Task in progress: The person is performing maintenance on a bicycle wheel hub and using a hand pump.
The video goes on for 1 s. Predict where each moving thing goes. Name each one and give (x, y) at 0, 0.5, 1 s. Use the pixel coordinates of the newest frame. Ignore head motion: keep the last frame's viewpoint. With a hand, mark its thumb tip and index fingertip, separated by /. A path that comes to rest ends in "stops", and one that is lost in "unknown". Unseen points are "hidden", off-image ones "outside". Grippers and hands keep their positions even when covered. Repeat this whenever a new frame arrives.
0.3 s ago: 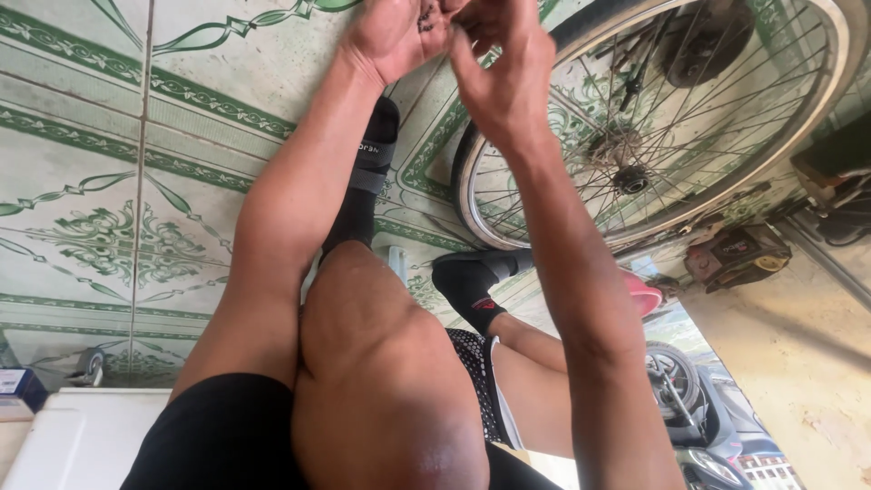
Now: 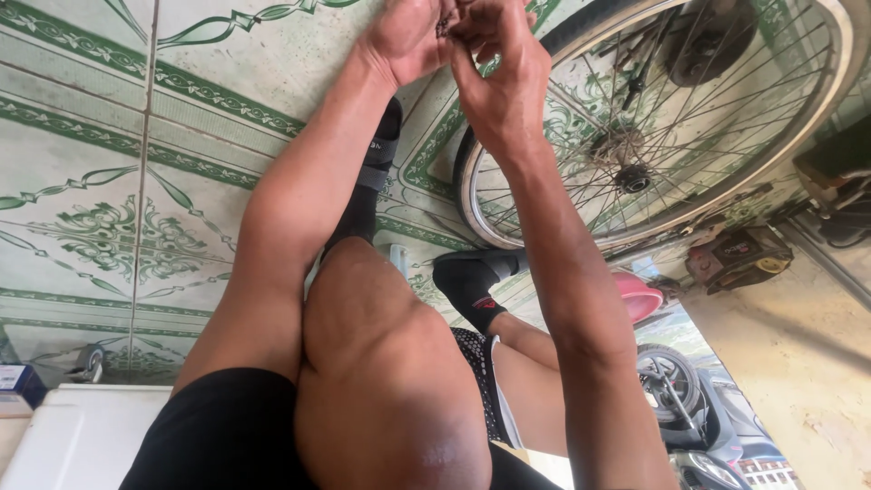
small dark ball bearings: (444, 27) (418, 33) (427, 26)
left hand: outside/(476, 11) outside/(470, 11) outside/(456, 13)

